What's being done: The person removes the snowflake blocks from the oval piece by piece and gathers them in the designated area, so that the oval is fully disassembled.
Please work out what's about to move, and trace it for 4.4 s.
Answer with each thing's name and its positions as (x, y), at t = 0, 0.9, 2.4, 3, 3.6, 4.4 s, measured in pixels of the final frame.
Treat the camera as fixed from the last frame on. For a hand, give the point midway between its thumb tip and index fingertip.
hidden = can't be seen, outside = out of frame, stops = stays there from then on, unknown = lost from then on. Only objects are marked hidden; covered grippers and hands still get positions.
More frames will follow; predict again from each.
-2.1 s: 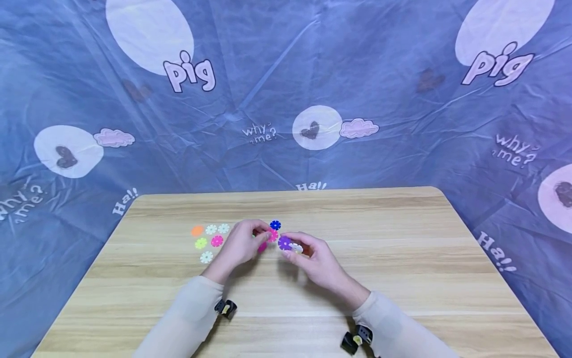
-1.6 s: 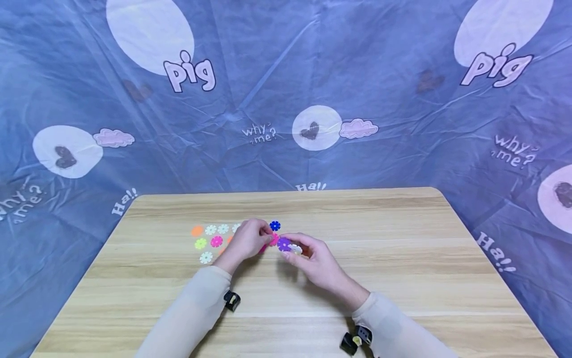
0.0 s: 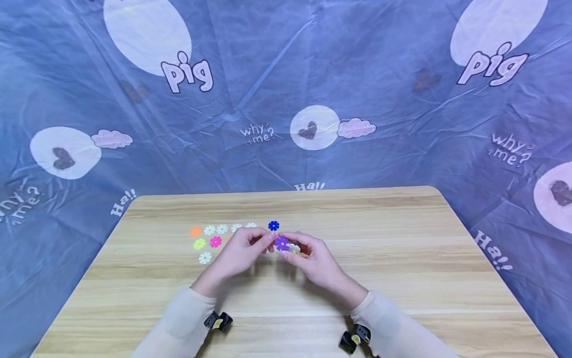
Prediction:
purple snowflake block: (282, 243) (273, 242) (261, 245) (257, 258) stops
white snowflake block: (293, 249) (282, 244) (281, 244) (282, 244) (281, 245) (276, 247)
left hand: (280, 245) (273, 245) (262, 249) (258, 261) (255, 265) (272, 249)

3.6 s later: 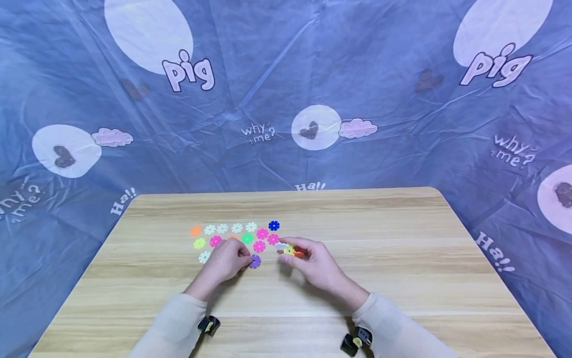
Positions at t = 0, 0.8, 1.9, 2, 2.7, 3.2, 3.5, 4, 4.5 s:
white snowflake block: (282, 246) (276, 248) (271, 249) (271, 249) (269, 254) (261, 250) (260, 245) (266, 254) (270, 254)
left hand: (255, 265) (272, 250) (280, 254) (279, 255) (278, 261) (272, 255) (269, 248) (271, 256) (272, 256)

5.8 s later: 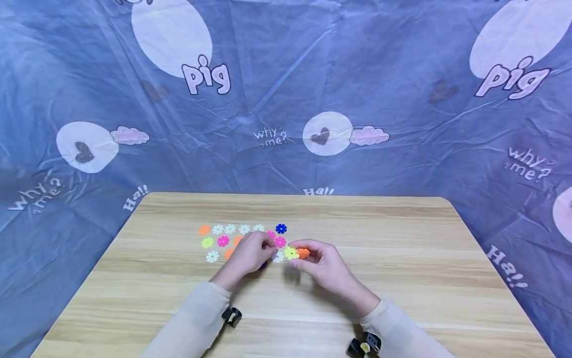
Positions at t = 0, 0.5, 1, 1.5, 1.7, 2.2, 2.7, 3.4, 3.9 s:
orange snowflake block: (302, 253) (302, 252) (299, 252) (293, 250) (292, 250) (290, 251) (290, 252) (297, 247) (300, 247)
left hand: (280, 255) (279, 248) (288, 258) (280, 256) (281, 254) (288, 256) (285, 259) (286, 253) (292, 251)
right hand: (295, 258) (294, 257) (291, 258) (296, 255) (297, 255) (296, 256) (297, 256) (304, 250) (307, 249)

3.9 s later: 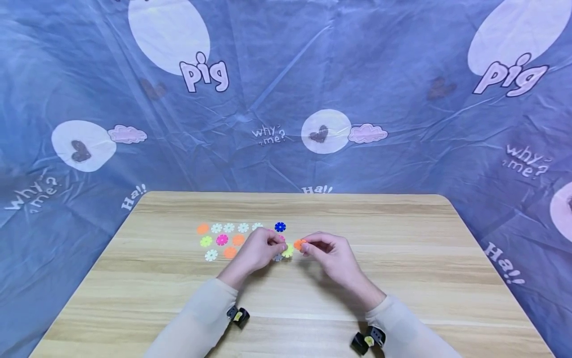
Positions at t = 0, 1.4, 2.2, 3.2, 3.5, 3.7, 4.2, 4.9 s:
orange snowflake block: (299, 245) (300, 244) (299, 239) (296, 232) (295, 233) stops
left hand: (291, 249) (291, 246) (277, 243) (263, 246) (263, 247) (263, 245) (260, 243) (249, 232)
right hand: (306, 247) (308, 246) (308, 238) (304, 233) (304, 234) (303, 234) (305, 233) (327, 220)

